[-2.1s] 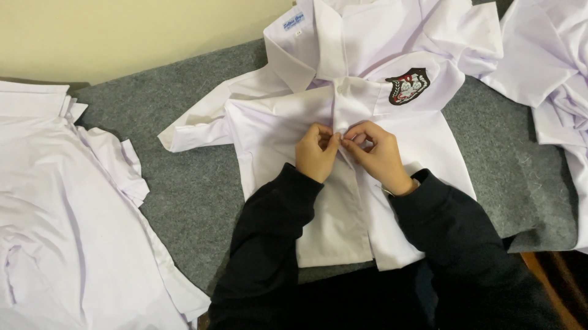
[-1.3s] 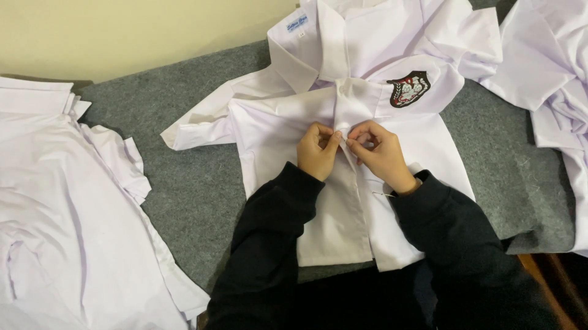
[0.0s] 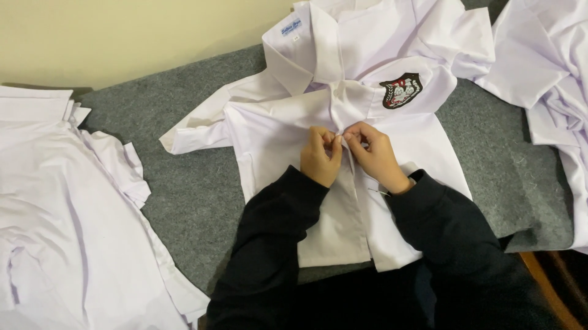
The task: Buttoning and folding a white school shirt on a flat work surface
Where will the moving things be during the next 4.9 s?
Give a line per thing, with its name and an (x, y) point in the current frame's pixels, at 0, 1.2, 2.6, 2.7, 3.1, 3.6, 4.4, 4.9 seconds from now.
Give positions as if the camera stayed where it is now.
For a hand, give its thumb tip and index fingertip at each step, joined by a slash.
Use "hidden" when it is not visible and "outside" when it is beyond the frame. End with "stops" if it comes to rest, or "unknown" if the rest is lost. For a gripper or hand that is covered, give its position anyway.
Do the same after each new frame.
white school shirt with pocket badge: (338, 130) (339, 130) (339, 131) (339, 131) (340, 130) (340, 132) (335, 99) (338, 105)
left hand: (338, 137)/(327, 142) (338, 143)/(330, 138) (336, 141)/(326, 131) (336, 141)/(324, 125) (321, 125)/(317, 109) (239, 114)/(235, 124) (227, 88)/(206, 90) (337, 52)/(317, 71)
right hand: (346, 134)/(346, 137) (342, 140)/(347, 140) (345, 136)/(347, 137) (344, 137)/(347, 135) (360, 124)/(364, 102) (427, 97)/(431, 101) (428, 30)/(447, 30) (347, 200)/(358, 173)

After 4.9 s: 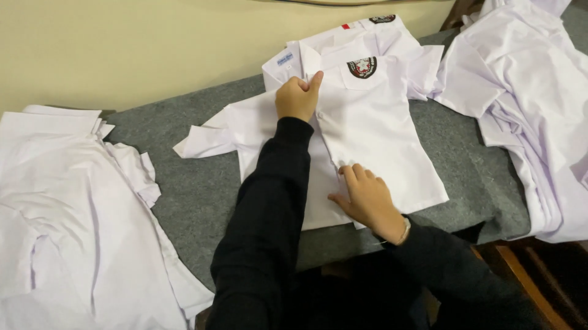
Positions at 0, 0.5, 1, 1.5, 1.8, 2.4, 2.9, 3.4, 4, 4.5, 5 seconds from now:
left hand: (321, 76)/(306, 92) (315, 73)/(307, 76) (312, 82)/(292, 75) (320, 147)/(314, 141) (330, 160)/(328, 157) (337, 169)/(332, 167) (337, 166)/(333, 166) (335, 166)/(332, 165) (335, 165)/(334, 165) (333, 162)/(330, 163) (331, 163)/(327, 163)
right hand: (334, 197)/(342, 172) (354, 207)/(345, 194) (348, 202)/(344, 192) (328, 174)/(339, 169) (342, 160)/(342, 159) (344, 156)/(346, 149) (340, 160)/(343, 145) (344, 159)/(347, 146) (340, 164)/(340, 146) stops

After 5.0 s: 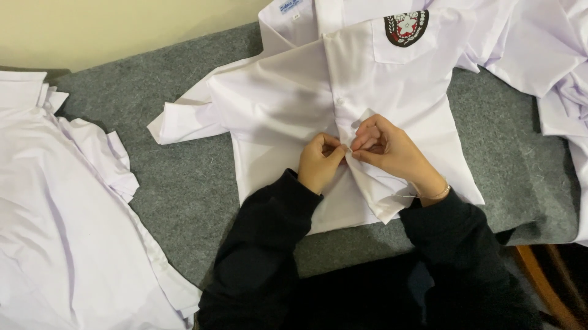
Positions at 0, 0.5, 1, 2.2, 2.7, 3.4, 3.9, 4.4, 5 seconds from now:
left hand: (343, 147)/(339, 146) (344, 150)/(339, 150) (343, 150)/(346, 146) (352, 154)/(328, 141) (354, 153)/(325, 140) (352, 156)/(330, 139) stops
right hand: (355, 157)/(357, 135) (349, 151)/(353, 137) (350, 153)/(355, 142) (353, 144)/(351, 140) (353, 143)/(352, 141) stops

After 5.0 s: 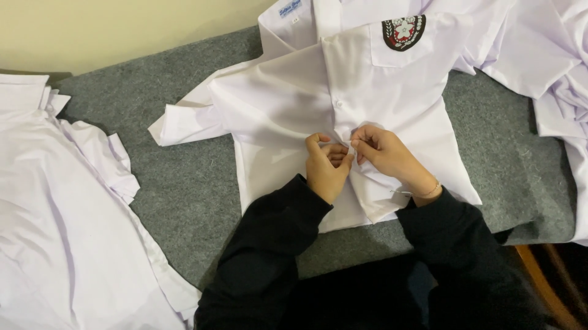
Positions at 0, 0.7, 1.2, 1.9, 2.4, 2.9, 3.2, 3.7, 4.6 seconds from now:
right hand: (354, 141)/(351, 145) (356, 143)/(351, 145) (353, 151)/(349, 143) (350, 160)/(349, 147) (352, 159)/(354, 143) (353, 161)/(356, 143) (354, 158)/(356, 144) (350, 159)/(355, 146) (347, 163)/(350, 146)

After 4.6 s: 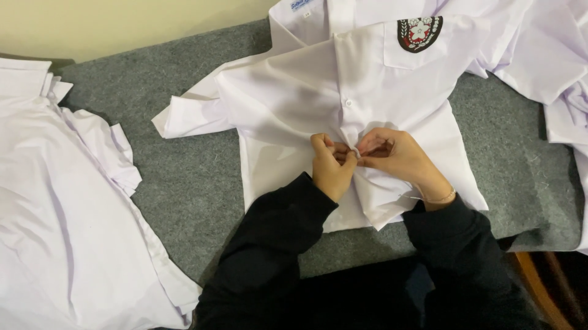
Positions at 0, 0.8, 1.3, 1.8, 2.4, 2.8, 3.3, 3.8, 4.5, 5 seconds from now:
white school shirt with pocket badge: (348, 103) (348, 102) (348, 103) (347, 104) (347, 104) (352, 103) (360, 124) (350, 126) (353, 149) (361, 198)
left hand: (352, 152)/(334, 144) (350, 152)/(333, 146) (351, 154)/(341, 148) (354, 153)/(337, 148) (347, 145)/(340, 138) (346, 138)/(341, 131) (324, 193)/(314, 176) (255, 238)/(246, 237) (234, 263)/(236, 267) (252, 319)/outside
right hand: (353, 163)/(357, 147) (361, 152)/(360, 140) (360, 150)/(359, 141) (362, 150)/(358, 147) (354, 161)/(357, 147) (357, 151)/(359, 144) (411, 197)/(408, 177) (462, 216)/(483, 199) (511, 249)/(532, 238) (511, 305)/(515, 281)

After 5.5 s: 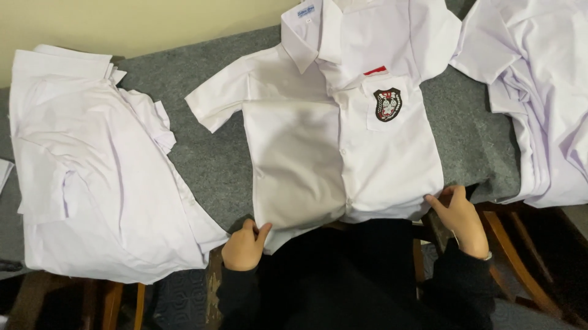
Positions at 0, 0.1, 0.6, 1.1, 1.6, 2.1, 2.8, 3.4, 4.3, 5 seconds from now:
white school shirt with pocket badge: (342, 143) (343, 143) (341, 157) (337, 162) (339, 171) (340, 188) (339, 193) (340, 188) (338, 191) (336, 192)
left hand: (268, 225)/(254, 235) (269, 224)/(256, 236) (269, 245)/(255, 234) (265, 242)/(252, 236) (263, 232)/(254, 246) (258, 234)/(257, 233) (230, 205)/(230, 202) (211, 194)/(184, 197) (210, 197)/(181, 190) (209, 198)/(182, 190)
right hand: (428, 196)/(445, 194) (429, 194)/(445, 193) (449, 210)/(468, 200) (435, 215)/(446, 206) (436, 216)/(445, 210) (443, 214)/(444, 211) (461, 160)/(456, 154) (492, 142)/(494, 138) (488, 155)/(506, 148) (481, 155)/(502, 154)

